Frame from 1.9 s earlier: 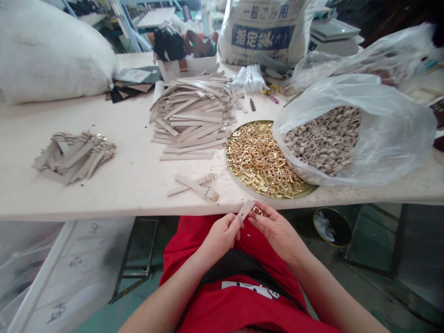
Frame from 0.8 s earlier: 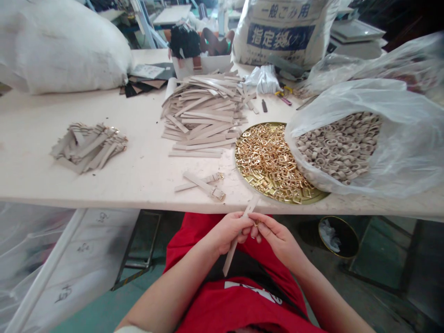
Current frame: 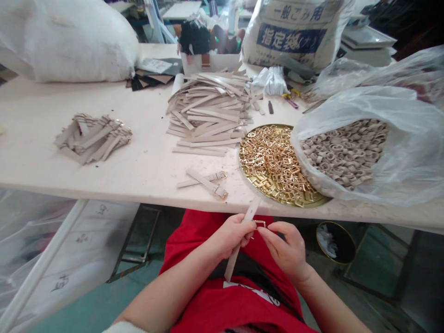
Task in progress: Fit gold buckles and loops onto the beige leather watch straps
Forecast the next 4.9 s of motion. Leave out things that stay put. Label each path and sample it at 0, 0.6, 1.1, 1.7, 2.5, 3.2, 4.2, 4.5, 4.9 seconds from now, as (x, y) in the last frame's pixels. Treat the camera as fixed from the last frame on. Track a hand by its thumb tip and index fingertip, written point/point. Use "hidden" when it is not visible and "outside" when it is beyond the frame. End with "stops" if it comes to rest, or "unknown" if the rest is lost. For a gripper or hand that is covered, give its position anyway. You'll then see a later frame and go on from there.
beige leather watch strap: (240, 238) (241, 237) (242, 237) (246, 239) (248, 240) (248, 240) (246, 224) stops
gold buckle: (260, 225) (258, 224) (259, 227) (265, 220) (266, 218) (272, 208) (250, 218) (250, 222) (249, 221)
left hand: (259, 225)/(253, 229) (257, 227)/(256, 230) (259, 228)/(257, 232) (257, 232)/(259, 227) (260, 232)/(262, 228) (260, 229)/(264, 231) (258, 220)/(252, 227) (259, 224)/(252, 231) (258, 226)/(251, 232)
right hand: (265, 235)/(257, 232) (262, 234)/(257, 232) (261, 233)/(260, 235) (269, 224)/(269, 229) (271, 219)/(267, 219) (276, 207)/(275, 209) (258, 219)/(255, 220) (257, 223)/(255, 222) (257, 226)/(255, 221)

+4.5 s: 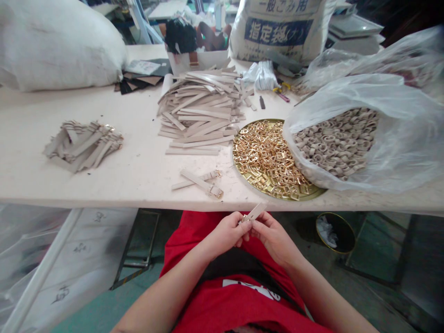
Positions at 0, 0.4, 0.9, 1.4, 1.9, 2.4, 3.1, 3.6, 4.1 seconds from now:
beige leather watch strap: (243, 223) (242, 222) (243, 221) (240, 220) (235, 213) (242, 216) (247, 204) (245, 210) (242, 218)
small beige leather loop: hidden hidden hidden hidden hidden hidden (262, 199) (252, 207) hidden
left hand: (255, 221)/(248, 229) (254, 223)/(247, 230) (251, 221)/(246, 229) (250, 219)/(245, 227) (250, 204)/(249, 210) (256, 208)/(250, 214) (249, 204)/(249, 210) (249, 209)/(252, 207) (248, 218)/(244, 216)
right hand: (252, 220)/(251, 219) (252, 223)/(250, 219) (252, 219)/(250, 218) (252, 217)/(252, 219) (304, 184)/(300, 180) (319, 156)/(319, 158) (264, 193)/(257, 195) (254, 205)/(251, 206) (255, 214)/(246, 215)

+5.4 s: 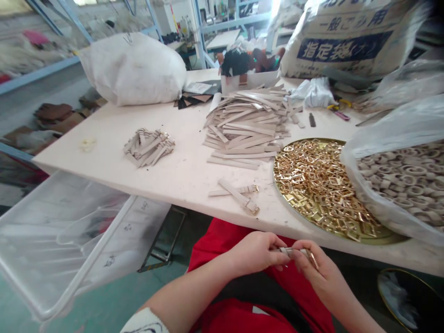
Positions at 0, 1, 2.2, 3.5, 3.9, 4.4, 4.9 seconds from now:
beige leather watch strap: (281, 250) (267, 231) (259, 218) stops
gold buckle: (313, 260) (290, 230) (284, 214) (283, 216) (284, 214) (282, 218) (280, 214)
small beige leather loop: (289, 252) (271, 231) (264, 216) (263, 216) (265, 216) (263, 218) (261, 216)
left hand: (293, 260)/(290, 258) (268, 231)/(281, 231) (263, 215)/(260, 227) (262, 215)/(256, 230) (262, 219)/(256, 228) (262, 218)/(256, 232) (254, 215)/(249, 227)
right hand: (294, 252)/(292, 252) (276, 230)/(276, 234) (270, 213)/(271, 218) (269, 216)/(267, 219) (269, 211)/(269, 215) (268, 216)/(268, 220) (267, 214)/(265, 217)

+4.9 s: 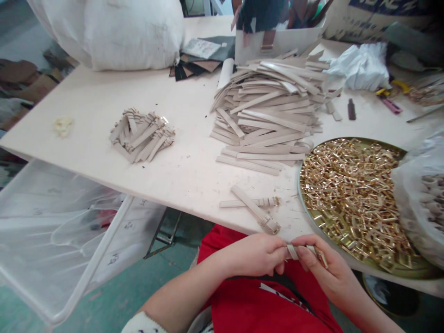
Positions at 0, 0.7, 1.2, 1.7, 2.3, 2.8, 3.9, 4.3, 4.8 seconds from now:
beige leather watch strap: (288, 250) (287, 250) (286, 249) (282, 250) (243, 225) (253, 218) (258, 262) (261, 265) (265, 267)
gold buckle: (321, 257) (323, 261) (312, 251) (304, 254) (261, 222) (273, 214) (275, 220) (276, 221) (278, 223)
small beige leather loop: (293, 252) (297, 250) (294, 250) (290, 253) (251, 224) (263, 216) (271, 234) (272, 235) (275, 237)
beige strap with gold buckle: (255, 209) (255, 209) (255, 209) (255, 209) (254, 206) (272, 228) (272, 258) (274, 261) (277, 264)
left hand: (287, 253)/(281, 270) (299, 259)/(294, 266) (295, 257)/(289, 264) (291, 255)/(279, 259) (249, 234)/(245, 233) (258, 228)/(259, 223) (281, 257)/(284, 246) (282, 258)/(286, 247) (284, 258)/(288, 247)
right hand: (300, 248)/(293, 247) (301, 249)/(294, 244) (302, 250)/(292, 244) (294, 252)/(283, 248) (272, 229)/(274, 219) (285, 237)/(282, 235) (287, 221)/(281, 220) stops

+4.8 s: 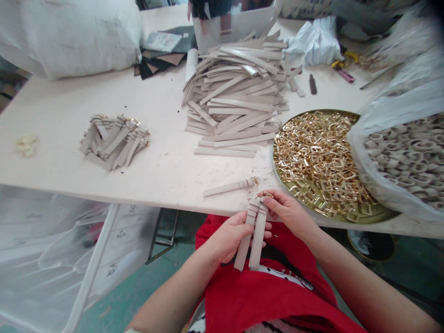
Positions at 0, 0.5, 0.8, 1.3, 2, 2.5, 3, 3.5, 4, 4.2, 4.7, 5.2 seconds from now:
beige leather watch strap: (246, 240) (247, 239) (247, 240) (249, 240) (249, 239) (250, 239) (252, 239) (251, 238) (243, 214) (245, 232) stops
left hand: (260, 229)/(264, 220) (262, 228)/(265, 218) (262, 228)/(266, 217) (259, 236)/(266, 216) (256, 239)/(266, 217) (255, 236)/(267, 217) (257, 229)/(267, 217) (258, 230)/(268, 220) (245, 222)/(250, 204) (251, 224)/(254, 204) (252, 228)/(255, 204) (252, 230)/(256, 205)

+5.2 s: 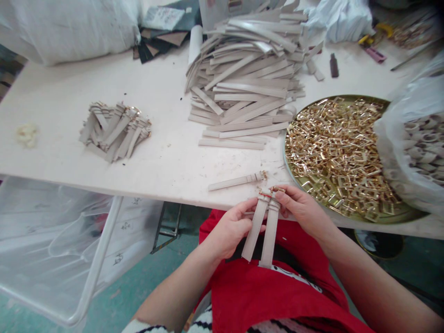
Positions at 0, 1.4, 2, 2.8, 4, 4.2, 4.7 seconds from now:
beige leather watch strap: (255, 229) (259, 231) (259, 232) (235, 198) (132, 147) stops
gold buckle: (264, 193) (265, 193) (265, 193) (243, 182) (156, 133) hidden hidden
small beige leather loop: (263, 202) (264, 201) (264, 202) (239, 191) hidden hidden hidden
beige strap with gold buckle: (270, 232) (273, 232) (273, 233) (254, 192) (276, 221) (267, 204) (290, 218)
beige strap with gold buckle: (237, 181) (237, 181) (237, 181) (237, 181) (127, 143) stops
left hand: (262, 228)/(265, 201) (260, 228)/(266, 203) (263, 225)/(269, 204) (238, 200)/(239, 189) (150, 145)/(146, 133) (213, 162)/(213, 150) (306, 224)/(311, 204)
right hand: (274, 194)/(269, 196) (275, 194)/(270, 196) (275, 194)/(270, 196) (270, 185)/(268, 181) (301, 192)/(290, 182) (298, 187)/(285, 173) (307, 185)/(293, 175)

